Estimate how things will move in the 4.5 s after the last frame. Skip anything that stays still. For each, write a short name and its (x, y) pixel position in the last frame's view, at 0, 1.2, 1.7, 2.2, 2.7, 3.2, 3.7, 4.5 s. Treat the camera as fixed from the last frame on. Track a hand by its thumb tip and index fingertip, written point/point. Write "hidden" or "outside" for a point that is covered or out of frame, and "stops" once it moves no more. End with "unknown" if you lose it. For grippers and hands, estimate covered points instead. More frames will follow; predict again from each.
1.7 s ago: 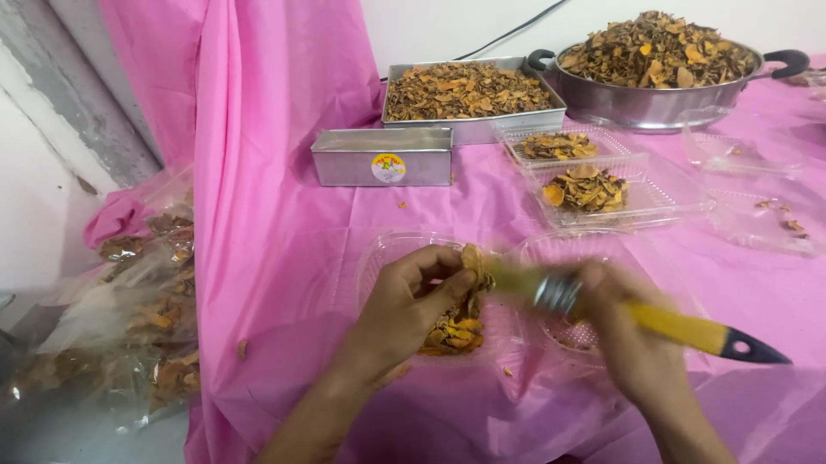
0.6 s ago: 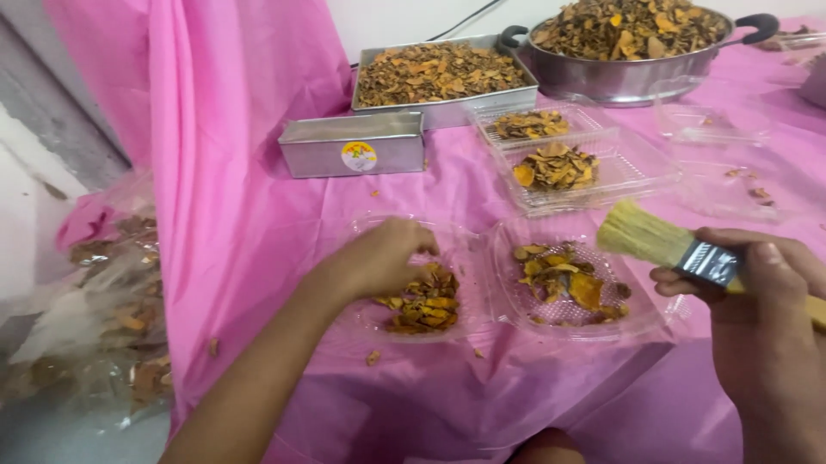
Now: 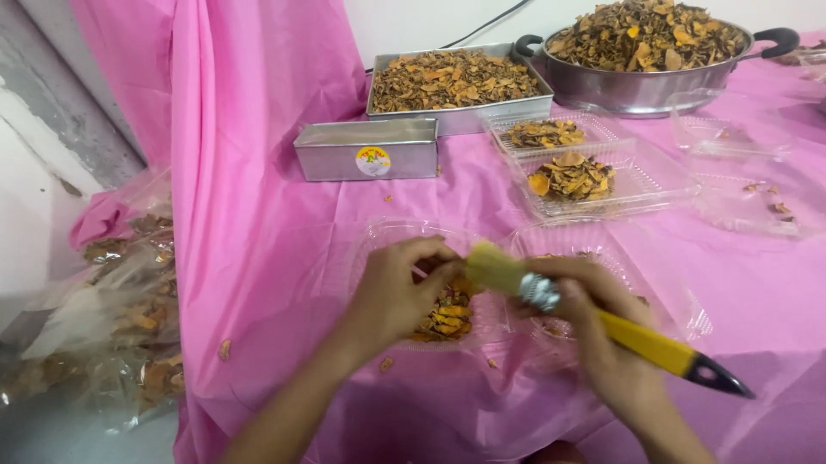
yellow-handled paintbrush: (604, 322) (706, 298) (791, 295) (620, 341) (592, 353) (679, 328) (764, 303) (604, 365)
pinch of dried orange slices: (460, 275) (516, 249) hidden hidden hidden hidden hidden hidden
pinch of dried orange slices: hidden hidden hidden (441, 253) (464, 267) (478, 255) hidden hidden
left hand: (463, 268)/(468, 270) (505, 236)/(507, 254) (461, 281)/(468, 284) (433, 256)/(430, 264) (447, 270)/(458, 269) (472, 243)/(479, 255) (451, 250)/(432, 272) (447, 275)/(451, 267)
right hand: (561, 283)/(534, 269) (694, 270)/(646, 262) (799, 264)/(746, 257) (572, 303)/(544, 296) (533, 322)/(498, 313) (637, 287)/(580, 294) (761, 270)/(701, 260) (565, 322)/(531, 305)

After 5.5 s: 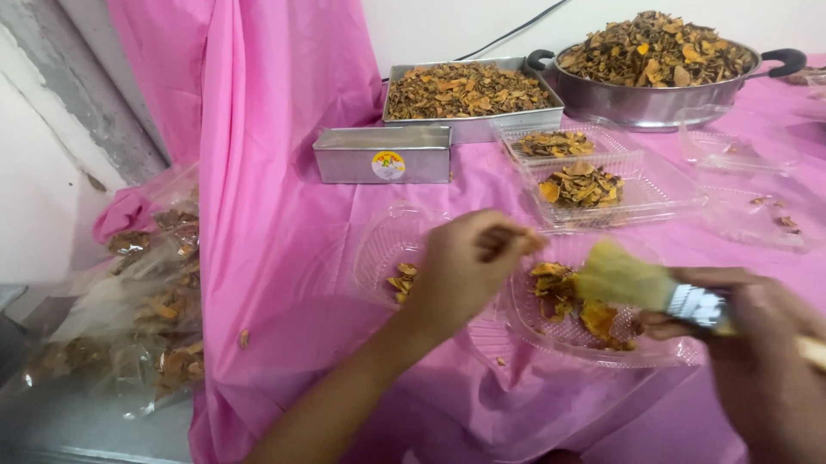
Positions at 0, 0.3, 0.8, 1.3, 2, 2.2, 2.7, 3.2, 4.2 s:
yellow-handled paintbrush: (743, 325) (738, 329) (592, 321) (601, 330) (725, 315) (720, 320) (647, 322) (603, 304) (744, 292)
left hand: (538, 242)/(529, 246) (433, 296)/(422, 289) (466, 258)/(468, 251) (479, 260)/(477, 256) (534, 228)/(536, 217) (399, 258)/(418, 273) (405, 260)/(413, 267) (453, 255)/(460, 251) (443, 317)/(455, 315)
right hand: (742, 289)/(684, 288) (730, 296)/(675, 295) (547, 284)/(519, 273) (555, 293)/(526, 290) (708, 279)/(646, 276) (701, 283)/(646, 283) (596, 284)/(558, 292) (560, 262)/(528, 256) (744, 257)/(694, 256)

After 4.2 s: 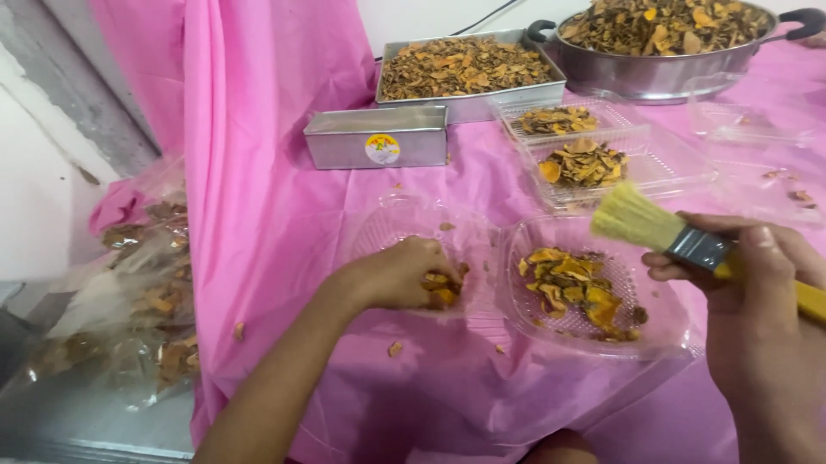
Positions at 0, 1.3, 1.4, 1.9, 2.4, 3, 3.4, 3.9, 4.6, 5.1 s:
yellow-handled paintbrush: (749, 267) (640, 280) (615, 288) (622, 301) (792, 253) (768, 282) (732, 292) (586, 289) (613, 282) (622, 264)
clear rounded plastic clamshell container: (498, 271) (498, 271) (498, 271) (498, 271) (498, 271) (516, 275) (498, 274) stops
pinch of dried orange slices: hidden (414, 225) (425, 218) (476, 217) hidden hidden hidden hidden hidden hidden
pinch of dried orange slices: hidden hidden hidden hidden hidden hidden hidden (426, 242) (449, 246) (470, 237)
left hand: (438, 299)/(451, 297) (422, 228)/(424, 214) (442, 218)/(435, 196) (492, 217)/(483, 191) (588, 195)/(593, 160) (423, 314)/(424, 308) (391, 281)/(409, 285) (418, 252)/(433, 245) (449, 257)/(456, 250) (472, 243)/(475, 240)
right hand: (749, 230)/(696, 230) (598, 225)/(571, 226) (563, 248)/(541, 235) (572, 263)/(539, 268) (812, 225)/(770, 215) (776, 250)/(735, 243) (723, 254)/(690, 254) (544, 248)/(519, 240) (569, 240)/(532, 243) (588, 229)/(551, 243)

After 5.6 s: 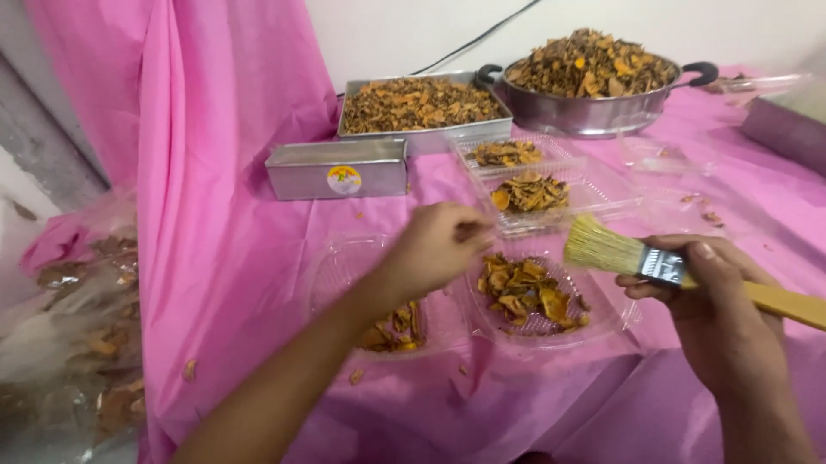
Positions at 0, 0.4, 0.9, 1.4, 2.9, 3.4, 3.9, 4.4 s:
yellow-handled paintbrush: (718, 282) (658, 319) (564, 330) (535, 343) (687, 321) (626, 320) (620, 326) (569, 342)
left hand: (493, 243)/(498, 234) (389, 337)/(390, 329) (390, 291)/(396, 283) (413, 278)/(420, 274) (390, 317)/(391, 319) (379, 320)/(382, 318) (380, 297)/(386, 308) (418, 301)/(427, 281)
right hand: (696, 249)/(654, 244) (635, 291)/(598, 289) (521, 305)/(494, 303) (486, 319)/(465, 313) (667, 286)/(625, 283) (597, 281)/(562, 288) (584, 286)/(550, 301) (525, 305)/(497, 317)

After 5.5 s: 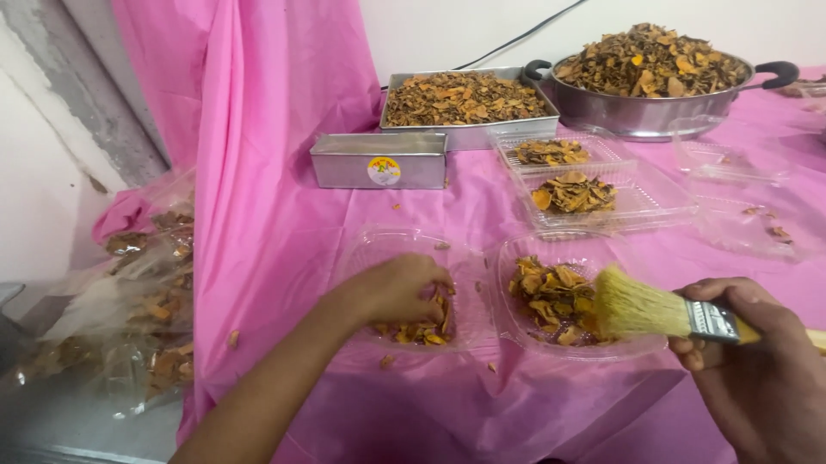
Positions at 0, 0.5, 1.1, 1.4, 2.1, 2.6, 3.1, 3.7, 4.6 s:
yellow-handled paintbrush: (754, 331) (727, 332) (577, 340) (592, 317) (785, 308) (673, 327) (664, 323) (608, 332) (630, 318)
left hand: (438, 321)/(447, 297) (406, 301)/(420, 307) (450, 260)/(452, 249) (474, 257)/(473, 240) (560, 232)/(561, 221) (425, 325)/(465, 312) (433, 334)/(424, 329) (469, 270)/(473, 268) (482, 279)/(482, 276)
right hand: (735, 293)/(695, 297) (706, 297)/(666, 299) (525, 306)/(509, 298) (548, 280)/(525, 275) (771, 274)/(731, 260) (638, 296)/(613, 292) (623, 293)/(600, 291) (561, 297)/(538, 293) (578, 285)/(545, 288)

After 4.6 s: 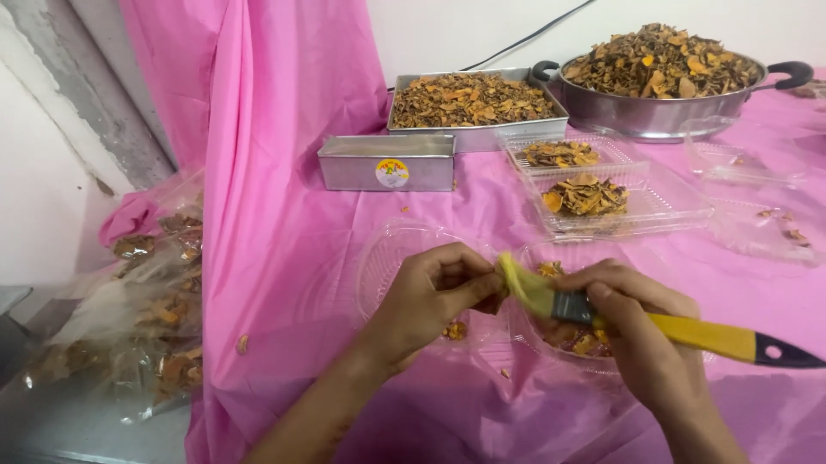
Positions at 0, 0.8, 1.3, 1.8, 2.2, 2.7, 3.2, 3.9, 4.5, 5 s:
yellow-handled paintbrush: (652, 325) (751, 335) (717, 329) (709, 328) (698, 326) (699, 327) (578, 285) (568, 297) (588, 310) (585, 313)
pinch of dried orange slices: hidden hidden hidden (421, 308) (424, 304) (426, 278) (435, 244) (455, 247) (461, 254) (460, 261)
left hand: (499, 284)/(499, 281) (414, 336)/(433, 328) (421, 346)/(463, 352) (405, 317)/(436, 307) (410, 323)/(430, 318) (418, 294)/(421, 299) (435, 243)/(444, 232) (453, 256)/(458, 227) (460, 275)/(461, 234) (455, 259)/(465, 239)
right hand: (597, 291)/(563, 293) (735, 311)/(694, 306) (691, 303)/(661, 300) (682, 300)/(655, 299) (672, 299)/(645, 299) (665, 298)/(634, 298) (532, 255)/(516, 238) (522, 269)/(506, 257) (539, 280)/(521, 268) (537, 282)/(521, 271)

